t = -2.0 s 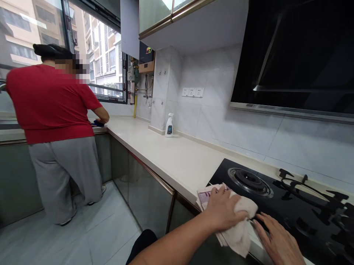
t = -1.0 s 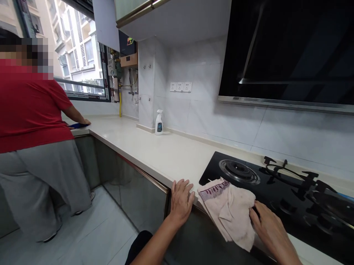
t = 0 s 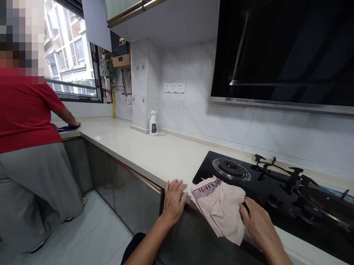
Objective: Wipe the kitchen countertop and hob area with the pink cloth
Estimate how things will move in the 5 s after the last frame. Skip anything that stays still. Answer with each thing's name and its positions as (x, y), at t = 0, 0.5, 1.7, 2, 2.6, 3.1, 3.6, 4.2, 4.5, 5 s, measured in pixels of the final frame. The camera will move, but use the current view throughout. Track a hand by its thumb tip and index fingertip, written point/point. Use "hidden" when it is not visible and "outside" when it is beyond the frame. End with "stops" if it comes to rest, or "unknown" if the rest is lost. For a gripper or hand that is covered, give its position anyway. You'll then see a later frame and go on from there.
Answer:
pink cloth with purple band: (221, 208) (221, 208) (221, 208) (221, 208) (195, 201) (256, 232) (275, 241) (197, 195) (203, 201) (286, 245)
right hand: (241, 206)/(240, 199) (241, 206)/(240, 199) (242, 206)/(240, 202) (250, 197)/(250, 192) (198, 188)/(199, 181) (268, 225)/(265, 215) (275, 244)/(274, 224) (192, 203)/(193, 187) (207, 212)/(204, 194) (292, 262)/(289, 238)

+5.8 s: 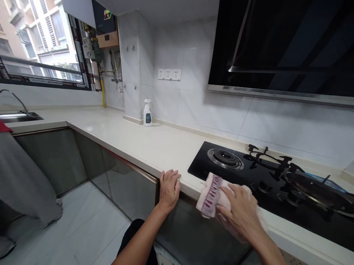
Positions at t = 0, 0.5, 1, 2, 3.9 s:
pink cloth with purple band: (222, 202) (191, 187) (204, 182) (234, 192) hidden
right hand: (221, 203)/(221, 189) (188, 180)/(187, 171) (202, 171)/(202, 167) (230, 181)/(232, 175) unknown

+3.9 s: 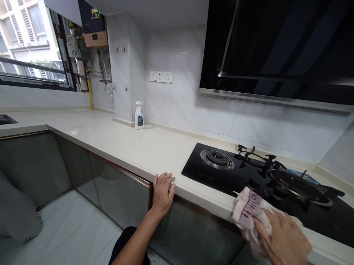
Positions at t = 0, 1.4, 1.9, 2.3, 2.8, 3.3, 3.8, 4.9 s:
pink cloth with purple band: hidden (248, 220) (239, 216) (233, 213) (225, 209) (198, 197) stops

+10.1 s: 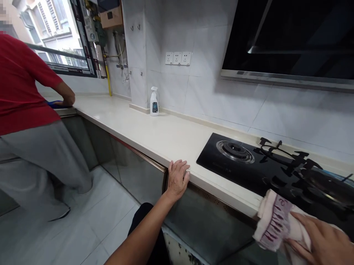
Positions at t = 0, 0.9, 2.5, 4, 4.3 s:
pink cloth with purple band: hidden (206, 185) (273, 214) (214, 184) (218, 185)

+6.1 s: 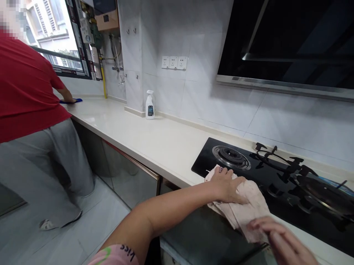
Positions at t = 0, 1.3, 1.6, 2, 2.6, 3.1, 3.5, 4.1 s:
pink cloth with purple band: (239, 202) (187, 167) (205, 182) (184, 173) (145, 152) (214, 197) (226, 204) (191, 191)
left hand: (252, 205)/(245, 179) (191, 157)/(192, 157) (218, 181)/(215, 167) (185, 163)/(183, 157) (139, 147)/(139, 144) (210, 203)/(205, 191) (236, 224)/(227, 203) (186, 198)/(183, 178)
right hand: (267, 218)/(258, 219) (215, 177)/(211, 174) (220, 177)/(216, 172) (222, 179)/(220, 177) (219, 179)/(217, 178) (221, 178)/(218, 179) (221, 178)/(219, 177) (222, 181)/(220, 178)

